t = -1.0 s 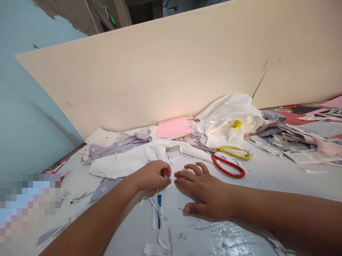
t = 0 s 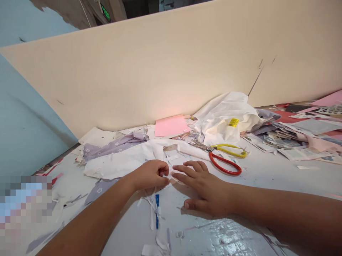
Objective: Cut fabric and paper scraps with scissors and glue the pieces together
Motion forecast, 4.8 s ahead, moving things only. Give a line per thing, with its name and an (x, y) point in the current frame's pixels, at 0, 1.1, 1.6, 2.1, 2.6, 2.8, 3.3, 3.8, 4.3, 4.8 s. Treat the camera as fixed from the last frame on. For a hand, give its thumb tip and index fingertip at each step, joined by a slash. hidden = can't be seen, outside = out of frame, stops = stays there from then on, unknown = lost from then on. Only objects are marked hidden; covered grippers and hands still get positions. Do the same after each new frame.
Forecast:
glue bottle with yellow label: (233, 124) (233, 124) (233, 124) (234, 122) (242, 103) (244, 103) (266, 88) (212, 127) (199, 160) (203, 163)
small white fabric square: hidden (169, 176) (182, 176) (190, 189) (187, 179) (187, 180) (187, 181) (182, 170) (187, 176) (188, 169)
left hand: (166, 181)/(166, 177) (171, 181)/(171, 176) (185, 181)/(176, 178) (184, 197)/(184, 185) (184, 186)/(182, 178) (185, 186)/(182, 178) (187, 187)/(183, 180) (183, 175)/(180, 169) (179, 180)/(186, 175) (193, 176)/(189, 168)
right hand: (185, 209)/(172, 179) (197, 181)/(192, 175) unknown

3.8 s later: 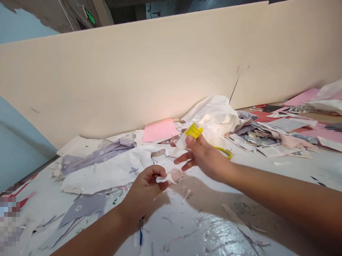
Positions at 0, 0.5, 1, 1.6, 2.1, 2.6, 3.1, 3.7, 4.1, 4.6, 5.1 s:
glue bottle with yellow label: (193, 132) (183, 166) (186, 169) (193, 151) (186, 147) (182, 154) (183, 155) (183, 155) (183, 155) (182, 156) (184, 152)
small white fabric square: (165, 178) (169, 185) (170, 177) (164, 175) (169, 174) (172, 177) (174, 178) (175, 179) (173, 178) stops
left hand: (166, 183)/(163, 177) (162, 189)/(168, 184) (174, 185)/(172, 175) (165, 174)/(161, 172) (157, 170)/(167, 167) (155, 169)/(172, 167) (155, 169)/(176, 167) (155, 170)/(177, 167) (154, 170)/(175, 166) stops
right hand: (186, 135)/(185, 138) (173, 170)/(176, 163) (176, 173)/(183, 161) (181, 156)/(183, 155) (182, 148)/(179, 150) (175, 161)/(176, 161) (177, 161)/(177, 161) (176, 162)/(177, 162) (175, 162)/(177, 163) (175, 164)/(177, 163) (177, 159)/(179, 159)

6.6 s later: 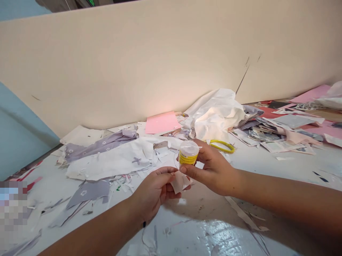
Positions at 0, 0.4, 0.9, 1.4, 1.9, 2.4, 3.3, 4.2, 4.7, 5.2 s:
glue bottle with yellow label: (188, 155) (189, 156) (202, 115) (210, 121) (211, 120) (218, 118) hidden hidden (232, 113) (228, 115)
small white fabric square: (180, 182) (179, 186) (174, 173) (175, 173) (176, 174) (176, 173) (177, 172) (177, 170) (178, 171) (179, 172)
left hand: (177, 174)/(180, 171) (175, 180)/(178, 174) (166, 166)/(172, 164) (166, 166)/(172, 164) (167, 166)/(173, 164) (167, 166)/(173, 165) (167, 166)/(174, 163) (166, 165)/(176, 161) stops
right hand: (181, 167)/(182, 161) (182, 170)/(186, 165) (197, 120)/(198, 118) (210, 126)/(205, 114) (208, 126)/(214, 125) (215, 120)/(221, 126) (223, 132)/(222, 133) unknown

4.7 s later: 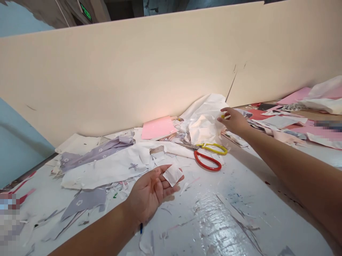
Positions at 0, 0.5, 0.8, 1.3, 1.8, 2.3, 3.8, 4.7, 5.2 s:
small white fabric square: (173, 175) (173, 175) (174, 175) (174, 175) (172, 172) (172, 171) (167, 168) (164, 183) (154, 179)
left hand: (161, 170)/(171, 166) (162, 170)/(172, 167) (162, 169)/(172, 166) (161, 169)/(171, 166) (160, 169)/(170, 164) (159, 169)/(170, 162) (163, 170)/(166, 164) (165, 173)/(160, 183) (150, 173)/(147, 178)
right hand: (218, 119)/(220, 112) (215, 123)/(218, 113) (215, 126)/(219, 117) (217, 123)/(222, 119) (217, 119)/(222, 120) (213, 115)/(220, 110) (176, 163)/(183, 168) (175, 182)/(167, 185) (177, 178)/(172, 180)

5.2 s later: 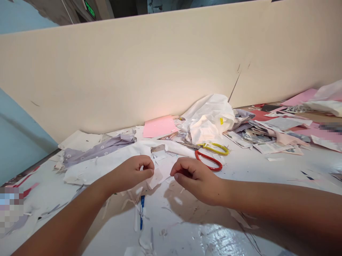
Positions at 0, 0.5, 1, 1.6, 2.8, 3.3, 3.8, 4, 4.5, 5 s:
left hand: (151, 171)/(148, 175) (153, 173)/(150, 177) (152, 172)/(151, 176) (152, 172)/(150, 177) (153, 172)/(150, 178) (153, 172)/(150, 178) (158, 179)/(154, 172) (157, 180)/(154, 172) (153, 180)/(151, 172) (151, 181)/(150, 171)
right hand: (178, 176)/(173, 178) (174, 182)/(169, 180) (174, 183)/(170, 182) (174, 183)/(169, 182) (174, 188)/(162, 185) (174, 188)/(163, 187) (174, 188)/(163, 187) (174, 188)/(165, 187) (174, 187)/(163, 185) (174, 188)/(161, 183)

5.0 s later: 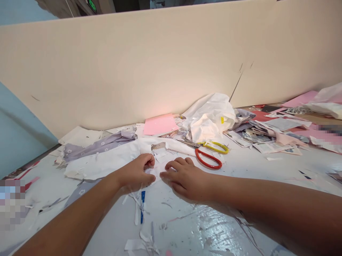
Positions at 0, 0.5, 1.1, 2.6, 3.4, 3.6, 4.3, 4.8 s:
pale pink rectangular piece: (160, 169) (160, 169) (160, 169) (160, 169) (160, 169) (160, 169) (168, 157) (169, 157)
left hand: (152, 177)/(151, 167) (152, 178)/(151, 167) (154, 171)/(151, 165) (150, 174)/(150, 166) (151, 177)/(150, 167) (151, 177)/(150, 168) (157, 172)/(158, 162) (163, 161)/(158, 157)
right hand: (174, 184)/(162, 179) (174, 185)/(164, 178) (174, 184)/(161, 174) (174, 183)/(163, 175) (175, 175)/(167, 165) (175, 166)/(169, 158) (178, 155)/(178, 150) (173, 157)/(179, 144)

